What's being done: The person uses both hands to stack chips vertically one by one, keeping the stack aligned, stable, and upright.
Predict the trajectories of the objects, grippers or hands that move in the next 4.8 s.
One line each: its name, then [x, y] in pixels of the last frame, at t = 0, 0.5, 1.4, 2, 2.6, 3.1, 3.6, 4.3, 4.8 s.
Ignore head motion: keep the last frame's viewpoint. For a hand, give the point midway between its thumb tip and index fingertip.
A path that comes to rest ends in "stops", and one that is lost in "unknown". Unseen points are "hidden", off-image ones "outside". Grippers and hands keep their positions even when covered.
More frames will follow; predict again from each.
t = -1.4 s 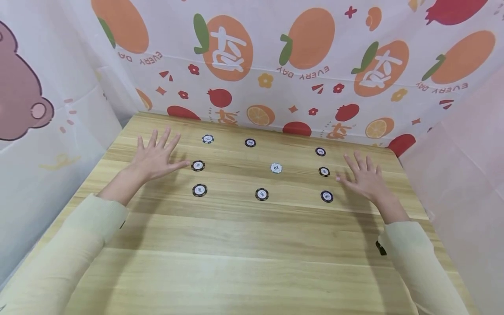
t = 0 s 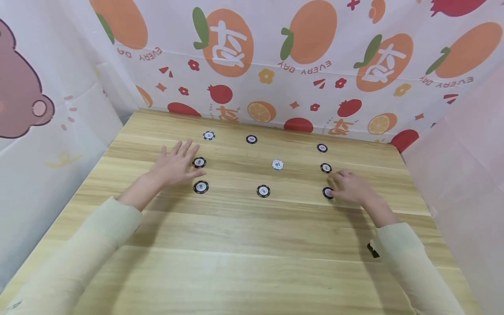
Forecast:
dark purple poker chip: [328, 192] [328, 192] [329, 191] [329, 191] [327, 191] [326, 189] [324, 188] [317, 187] [309, 186]
black poker chip with white markings: [263, 191] [263, 191] [263, 191] [264, 190] [265, 191] [266, 191] [269, 191] [274, 191] [276, 190]
left hand: [187, 158] [203, 168] [241, 186] [252, 191] [253, 193] [254, 194] [257, 195] [260, 194] [262, 193]
right hand: [316, 184] [313, 192] [313, 193] [313, 192] [313, 193] [311, 191] [308, 190] [300, 190] [292, 189]

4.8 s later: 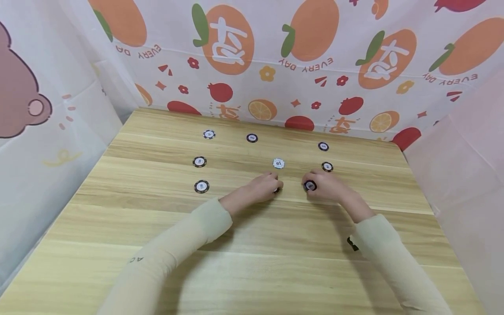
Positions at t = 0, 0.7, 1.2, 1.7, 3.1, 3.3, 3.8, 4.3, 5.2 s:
dark purple poker chip: [310, 186] [299, 186] [292, 184] [279, 185] [272, 186] stops
left hand: [263, 193] [264, 192] [258, 189] [247, 184] [192, 187] stops
right hand: [293, 188] [282, 189] [275, 188] [262, 187] [255, 189] stops

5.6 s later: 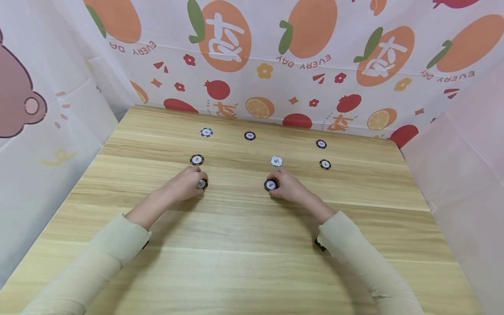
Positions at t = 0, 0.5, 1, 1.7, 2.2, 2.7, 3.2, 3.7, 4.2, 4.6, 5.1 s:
black poker chip with white markings: [202, 184] [203, 184] [209, 182] [224, 179] [232, 180] [246, 181] [256, 183] [261, 184] [266, 185] stops
left hand: [190, 186] [194, 188] [199, 187] [213, 183] [222, 183] [234, 185] [244, 187] [248, 186] [252, 185] stops

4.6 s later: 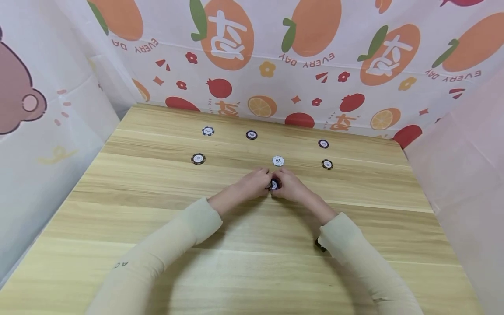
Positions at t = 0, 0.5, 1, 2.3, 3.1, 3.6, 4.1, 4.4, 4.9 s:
left hand: [256, 183] [254, 184] [248, 185] [250, 185] [253, 185] [251, 184] [252, 185] [252, 185] [240, 176]

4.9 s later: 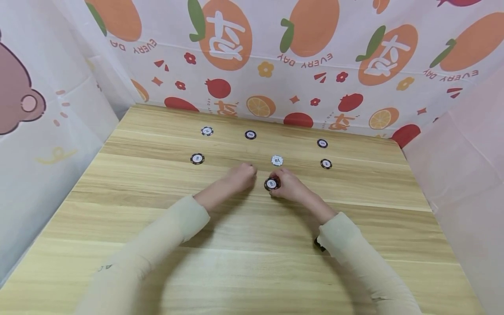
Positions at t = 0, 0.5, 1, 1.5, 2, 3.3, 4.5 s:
black poker chip with white markings: [197, 158] [199, 158] [201, 157] [201, 158] [205, 158] [218, 166] [240, 177]
left hand: [239, 176] [198, 156] [189, 157] [189, 160] [193, 162] [206, 172] [228, 183]

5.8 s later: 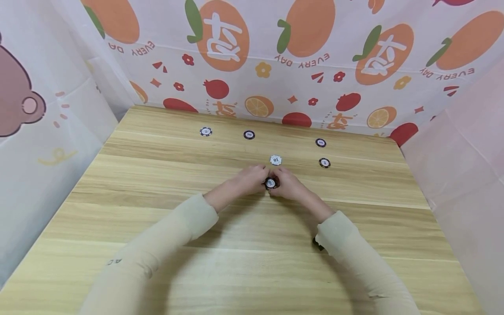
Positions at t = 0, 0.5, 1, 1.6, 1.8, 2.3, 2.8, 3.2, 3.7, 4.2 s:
left hand: [252, 181] [256, 181] [257, 180] [248, 182] [247, 185] [249, 185] [251, 185] [251, 186] [250, 186] [241, 185]

